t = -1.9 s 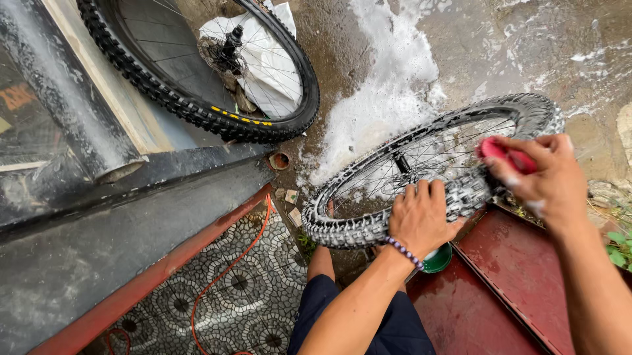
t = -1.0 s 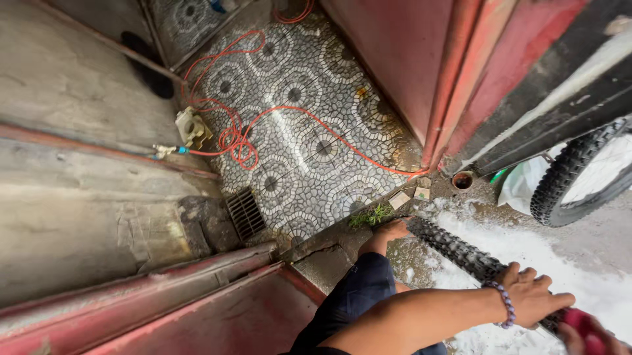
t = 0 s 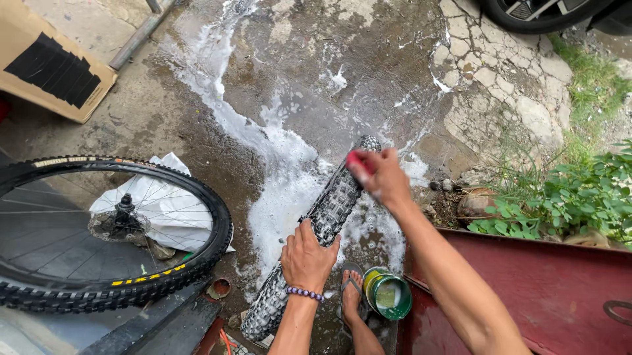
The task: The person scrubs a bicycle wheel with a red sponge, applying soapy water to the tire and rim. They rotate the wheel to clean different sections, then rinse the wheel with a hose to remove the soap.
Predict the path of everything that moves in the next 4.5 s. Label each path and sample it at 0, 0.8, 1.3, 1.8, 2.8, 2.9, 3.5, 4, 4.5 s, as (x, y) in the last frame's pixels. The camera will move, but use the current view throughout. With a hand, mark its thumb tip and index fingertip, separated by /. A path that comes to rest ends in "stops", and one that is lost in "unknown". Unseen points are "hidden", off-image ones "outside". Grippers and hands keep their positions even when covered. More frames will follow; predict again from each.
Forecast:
soapy knobby bicycle wheel: (316, 232) (319, 234) (310, 211) (323, 197) (323, 207) (325, 211) (317, 201) (320, 190) (322, 208)
red scrubbing sponge: (359, 164) (334, 225) (357, 145) (353, 152) (363, 175) (366, 153) (339, 167) (333, 184) (389, 209)
left hand: (337, 242)/(306, 225) (323, 281)/(305, 248) (313, 257)/(289, 227) (316, 242)/(293, 214) (323, 246)/(299, 221) (325, 247)/(302, 221) (323, 223)/(299, 198) (323, 204)/(306, 188) (328, 223)/(308, 202)
right hand: (345, 176)/(351, 163) (333, 230)/(331, 210) (352, 146)/(354, 134) (348, 154)/(356, 145) (362, 171)/(366, 163) (367, 160)/(371, 151) (338, 177)/(343, 165) (332, 191)/(338, 177) (382, 220)/(387, 198)

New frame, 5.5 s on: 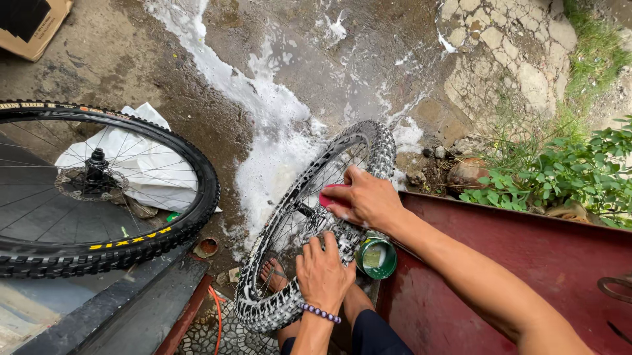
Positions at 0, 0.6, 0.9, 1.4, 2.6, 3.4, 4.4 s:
soapy knobby bicycle wheel: (314, 219) (307, 212) (308, 213) (306, 201) (323, 184) (319, 185) (317, 187)
red scrubbing sponge: (334, 196) (343, 210) (345, 194) (362, 145) (365, 120) (360, 120) (360, 123)
left hand: (350, 259)/(327, 235) (340, 239)/(313, 220) (339, 237)/(319, 219) (344, 234)/(317, 212) (329, 217)/(316, 185) (326, 217)/(309, 191) (322, 219)/(304, 200)
right hand: (332, 211)/(326, 189) (341, 227)/(333, 195) (342, 205)/(338, 177) (351, 168)/(348, 145) (360, 125)/(369, 108) (356, 127)/(364, 108) (355, 130)/(364, 111)

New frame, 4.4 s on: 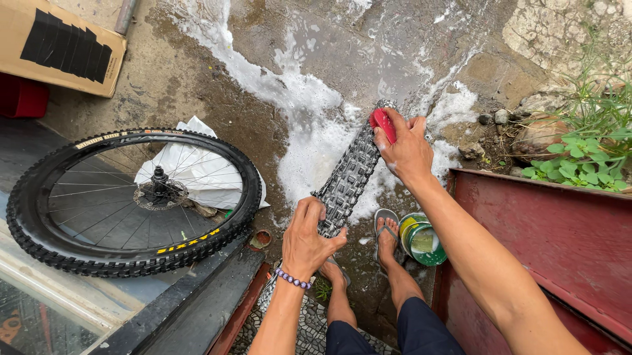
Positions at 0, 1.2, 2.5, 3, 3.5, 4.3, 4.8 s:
soapy knobby bicycle wheel: (336, 200) (324, 184) (352, 209) (326, 158) (298, 104) (335, 215) (317, 238)
red scrubbing sponge: (383, 125) (334, 206) (426, 156) (431, 190) (434, 206) (349, 177) (337, 228)
left hand: (343, 232)/(321, 214) (333, 217)/(305, 193) (347, 253)/(317, 218) unknown
right hand: (377, 134)/(387, 111) (328, 226)/(327, 194) (422, 156)/(432, 148) (427, 193)/(439, 196) (429, 203)/(428, 208) (345, 178)/(341, 154) (343, 228)/(339, 201)

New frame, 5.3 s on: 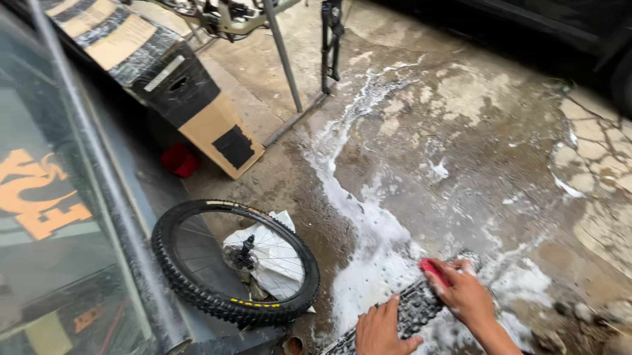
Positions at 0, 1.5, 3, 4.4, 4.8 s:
soapy knobby bicycle wheel: (407, 311) (429, 294) (390, 310) (420, 308) (424, 311)
red scrubbing sponge: (434, 272) (459, 265) (432, 276) (477, 276) (476, 271)
left hand: (412, 332)/(392, 298) (413, 315)/(398, 291) (399, 339)/(385, 313) (425, 344)/(405, 307) (432, 334)/(414, 299)
right hand: (429, 275)/(431, 258) (449, 273)/(451, 257) (427, 283)/(430, 263) (476, 280)/(478, 278) (466, 274)/(476, 267)

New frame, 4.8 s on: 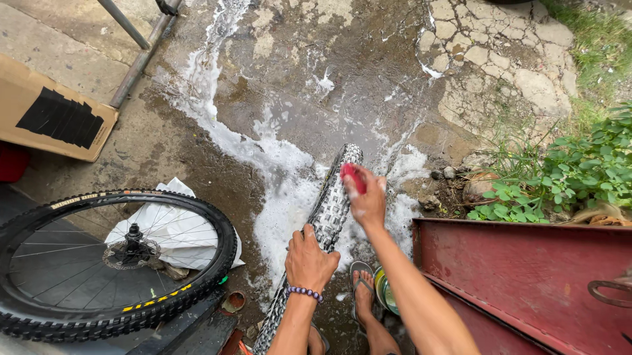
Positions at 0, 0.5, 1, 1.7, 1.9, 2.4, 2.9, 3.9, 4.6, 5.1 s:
soapy knobby bicycle wheel: (318, 235) (315, 237) (323, 232) (316, 246) (296, 217) (305, 210) (310, 233) (322, 237) (313, 252) (316, 239)
red scrubbing sponge: (353, 178) (328, 224) (357, 164) (339, 190) (309, 192) (315, 200) (339, 159) (349, 153) (333, 214) (350, 165)
left hand: (330, 252)/(308, 228) (336, 241)/(314, 219) (312, 309)/(288, 284) (319, 278)/(295, 258) (297, 241)/(278, 225) (308, 229)/(285, 217) (322, 249)/(296, 232) (313, 299)/(288, 274) (324, 291)/(299, 264) (325, 269)/(298, 244)
right hand: (344, 185)/(352, 174) (327, 222)/(328, 203) (346, 176)/(349, 166) (329, 198)/(331, 184) (308, 198)/(312, 177) (313, 201)/(317, 182) (331, 167)/(336, 152) (337, 162)/(340, 148) (333, 212)/(329, 200) (338, 177)/(343, 165)

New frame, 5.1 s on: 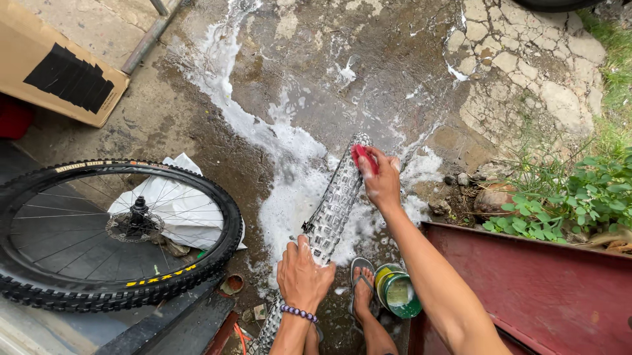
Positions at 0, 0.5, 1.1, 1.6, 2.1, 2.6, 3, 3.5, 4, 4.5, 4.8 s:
soapy knobby bicycle wheel: (322, 232) (318, 228) (318, 227) (323, 226) (328, 220) (328, 212) (318, 216) (320, 217) (330, 227) stops
red scrubbing sponge: (363, 159) (354, 146) (343, 208) (332, 221) (350, 184) (320, 236) (327, 210) (337, 218) (343, 222) (346, 188) (369, 143)
left hand: (329, 263)/(302, 236) (325, 267)/(297, 240) (324, 262)/(298, 235) (327, 256)/(306, 230) (334, 250)/(308, 218) (331, 264)/(311, 249) (326, 247)/(303, 233) (332, 245)/(303, 222) (352, 262)/(319, 245) (337, 277)/(309, 256) (336, 269)/(307, 243)
right hand: (350, 170)/(355, 158) (354, 153)/(361, 147) (350, 202)/(355, 191) (328, 227)/(330, 204) (347, 194)/(347, 173) (322, 244)/(323, 229) (325, 221)/(328, 205) (335, 220)/(341, 205) (341, 226)/(341, 211) (340, 202)/(344, 189) (366, 152)/(372, 149)

